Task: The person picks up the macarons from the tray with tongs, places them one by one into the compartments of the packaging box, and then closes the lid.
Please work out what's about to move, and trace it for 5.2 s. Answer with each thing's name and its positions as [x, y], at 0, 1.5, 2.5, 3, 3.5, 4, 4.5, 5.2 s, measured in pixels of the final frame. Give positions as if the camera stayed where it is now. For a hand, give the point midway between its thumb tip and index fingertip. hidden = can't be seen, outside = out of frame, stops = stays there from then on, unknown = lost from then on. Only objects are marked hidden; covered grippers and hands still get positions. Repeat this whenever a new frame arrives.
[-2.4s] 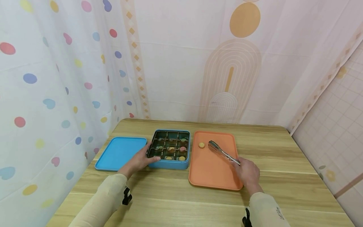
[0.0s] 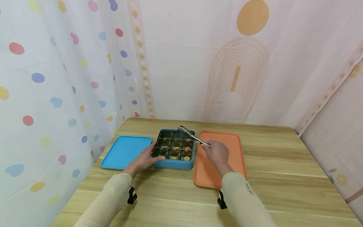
metal tongs: [194, 137] [205, 133] [218, 140] [220, 145] [222, 148] stops
right hand: [195, 146] [204, 142] [217, 149] [220, 154] [222, 158] stops

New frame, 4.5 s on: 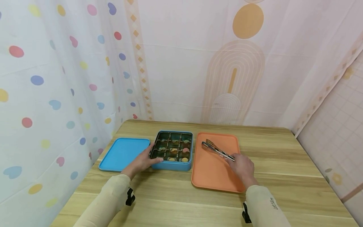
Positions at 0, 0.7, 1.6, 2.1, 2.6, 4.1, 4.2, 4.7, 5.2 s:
metal tongs: [220, 151] [219, 150] [218, 145] [215, 142] [207, 139] [178, 135] [177, 134] [178, 134] [189, 128]
yellow macaron: [205, 146] [205, 144] [204, 138] [201, 135] [193, 133] [164, 130] [163, 131] hidden hidden
right hand: [219, 159] [219, 158] [218, 153] [215, 150] [206, 146] [178, 141] [177, 141] [179, 139] [186, 137]

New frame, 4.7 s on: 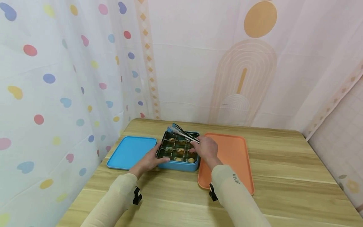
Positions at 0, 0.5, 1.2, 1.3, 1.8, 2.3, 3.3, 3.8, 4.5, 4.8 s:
metal tongs: [185, 134] [196, 128] [216, 126] [219, 125] [236, 129] [253, 138] [274, 152] [269, 153] stops
right hand: [186, 139] [194, 137] [211, 135] [214, 135] [231, 138] [247, 147] [271, 161] [267, 162] [262, 163] [260, 162]

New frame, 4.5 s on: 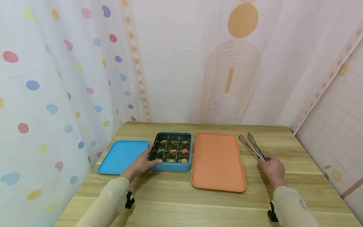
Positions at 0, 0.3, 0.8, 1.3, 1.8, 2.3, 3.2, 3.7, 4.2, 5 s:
metal tongs: [255, 149] [254, 149] [250, 149] [249, 152] [250, 154] [250, 156] stops
right hand: [253, 159] [251, 158] [245, 160] [243, 163] [243, 165] [243, 165] [242, 154] [230, 148] [208, 146] [173, 152]

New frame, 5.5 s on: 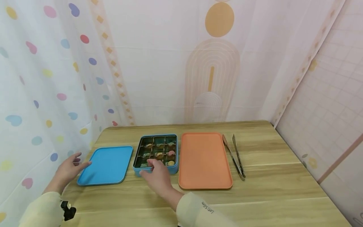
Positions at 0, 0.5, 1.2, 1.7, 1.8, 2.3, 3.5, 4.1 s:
blue square lid: [106, 165] [106, 165] [106, 165] [107, 164] [107, 164] [107, 165] [104, 155] hidden
left hand: [79, 156] [75, 161] [76, 166] [78, 168] [79, 168] [78, 168] [74, 164] unknown
right hand: [136, 165] [122, 175] [118, 181] [115, 180] [114, 180] [114, 179] [113, 168] unknown

